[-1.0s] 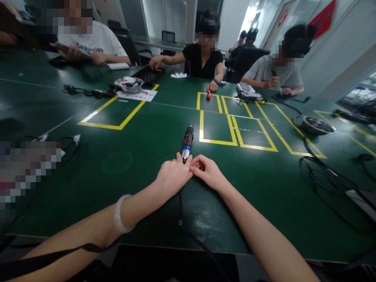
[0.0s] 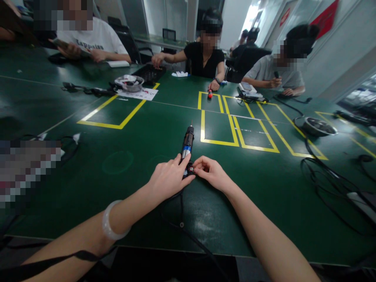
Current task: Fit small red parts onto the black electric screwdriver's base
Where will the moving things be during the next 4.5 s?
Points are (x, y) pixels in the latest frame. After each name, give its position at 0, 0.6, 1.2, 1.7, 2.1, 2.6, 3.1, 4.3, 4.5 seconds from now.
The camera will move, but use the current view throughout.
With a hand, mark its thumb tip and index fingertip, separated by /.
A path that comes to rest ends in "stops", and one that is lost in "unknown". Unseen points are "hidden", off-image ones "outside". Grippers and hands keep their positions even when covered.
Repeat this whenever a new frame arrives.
black and blue electric screwdriver: (187, 147) (188, 147) (187, 146) (187, 144) (172, 138) (137, 123) (126, 117) (159, 135) (174, 141)
small red-orange part: (192, 168) (191, 168) (189, 167) (188, 167) (172, 157) (137, 138) (125, 133) (158, 152) (174, 161)
left hand: (193, 174)/(190, 154) (194, 174)/(190, 155) (192, 170)/(191, 156) (190, 168)/(190, 151) (175, 158)/(174, 142) (140, 140)/(138, 125) (129, 135)/(124, 121) (162, 153)/(160, 139) (176, 162)/(175, 148)

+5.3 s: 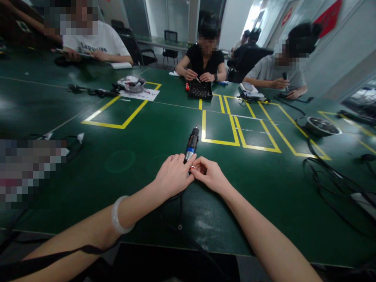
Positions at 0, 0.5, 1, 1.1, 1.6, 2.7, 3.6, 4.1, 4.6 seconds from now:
black and blue electric screwdriver: (191, 146) (191, 147) (192, 144) (191, 145) (192, 144) (191, 147) (190, 147) (171, 135) (129, 117)
small red-orange part: (193, 167) (197, 167) (196, 166) (195, 166) (196, 166) (192, 170) (189, 169) (169, 153) hidden
left hand: (193, 171)/(195, 157) (195, 171)/(194, 157) (194, 168)/(193, 164) (194, 169)/(193, 165) (195, 170)/(193, 165) (196, 181)/(193, 153) (191, 172)/(194, 156) (172, 156)/(174, 142) (135, 131)/(130, 122)
right hand: (191, 171)/(193, 170) (194, 165)/(198, 165) (195, 166)/(196, 163) (195, 167)/(196, 163) (194, 171)/(195, 164) (194, 174)/(196, 172) (194, 175)/(191, 170) (196, 171)/(192, 166) (195, 171)/(191, 165)

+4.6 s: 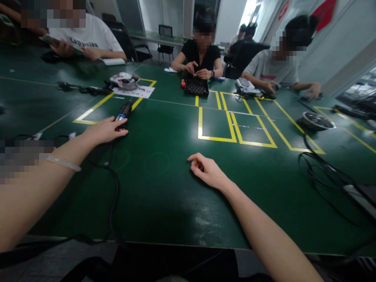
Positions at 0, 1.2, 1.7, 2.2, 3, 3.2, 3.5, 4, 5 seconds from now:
black and blue electric screwdriver: (123, 115) (124, 119) (160, 134) (189, 143) stops
small red-orange part: hidden (123, 134) (163, 153) (172, 158) (190, 165) (195, 163) (196, 163) (192, 167) (193, 167)
left hand: (130, 130)/(124, 120) (127, 135)/(123, 125) (166, 154)/(164, 141) (191, 165)/(191, 151) (192, 170)/(192, 149) (193, 170)/(191, 149) (192, 170)/(191, 150) (191, 171)/(190, 151) (189, 172)/(189, 150)

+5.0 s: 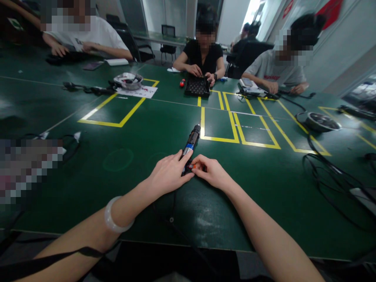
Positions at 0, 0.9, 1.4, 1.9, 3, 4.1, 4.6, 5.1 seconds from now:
black and blue electric screwdriver: (190, 144) (190, 145) (190, 143) (190, 144) (139, 121) (145, 126) (177, 146) (184, 151)
small red-orange part: (195, 167) (191, 167) (190, 166) (190, 165) hidden (144, 142) (178, 170) (185, 176)
left hand: (192, 172)/(191, 150) (188, 171)/(192, 156) (195, 168)/(195, 155) (193, 167)/(193, 155) (146, 136)/(140, 128) (151, 143)/(149, 133) (182, 171)/(183, 158) (188, 180)/(187, 168)
right hand: (192, 170)/(192, 168) (190, 171)/(192, 169) (195, 171)/(192, 168) (194, 170)/(192, 166) (196, 166)/(193, 164) (195, 168)/(191, 167) (187, 174)/(186, 171) (183, 179)/(189, 175)

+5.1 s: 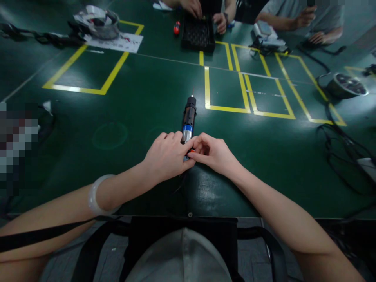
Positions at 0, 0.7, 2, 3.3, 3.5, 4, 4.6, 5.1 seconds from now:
black and blue electric screwdriver: (188, 124) (187, 126) (186, 125) (121, 80) (119, 80) (123, 80) (166, 106) (188, 122)
small red-orange part: (192, 152) (197, 155) (192, 154) (124, 101) (123, 101) (122, 99) (171, 128) (191, 147)
left hand: (194, 156)/(191, 143) (196, 164)/(194, 137) (195, 157)/(192, 136) (132, 102)/(122, 91) (134, 106)/(120, 89) (127, 98)/(124, 91) (177, 130)/(175, 120) (193, 152)/(190, 143)
right hand: (189, 156)/(196, 151) (196, 158)/(200, 152) (199, 158)/(192, 153) (199, 147)/(193, 136) (199, 147)/(193, 137) (199, 148)/(192, 139) (199, 144)/(194, 138) (189, 154)/(196, 149)

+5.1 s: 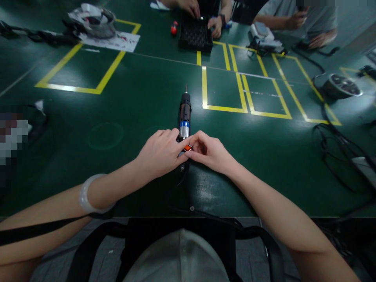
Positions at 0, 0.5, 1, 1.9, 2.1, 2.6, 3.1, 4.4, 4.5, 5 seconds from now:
black and blue electric screwdriver: (184, 121) (184, 122) (184, 123) (184, 123) (184, 123) (183, 123) (182, 122) (109, 80) stops
small red-orange part: (187, 147) (192, 149) (197, 147) (192, 148) (191, 148) (190, 149) (184, 148) (106, 102) (110, 103) (110, 102)
left hand: (190, 152)/(187, 143) (193, 160)/(192, 136) (189, 161)/(190, 137) (189, 160)/(190, 136) (190, 159)/(191, 135) (189, 157)/(191, 134) (189, 149)/(187, 129) (123, 100)/(111, 88) (127, 103)/(111, 87) (124, 103)/(110, 86)
right hand: (185, 154)/(193, 149) (194, 148)/(192, 141) (198, 152)/(195, 150) (194, 151)/(195, 148) (193, 152)/(194, 148) (196, 153)/(191, 146) (195, 156)/(185, 147) (197, 146)/(191, 139) stops

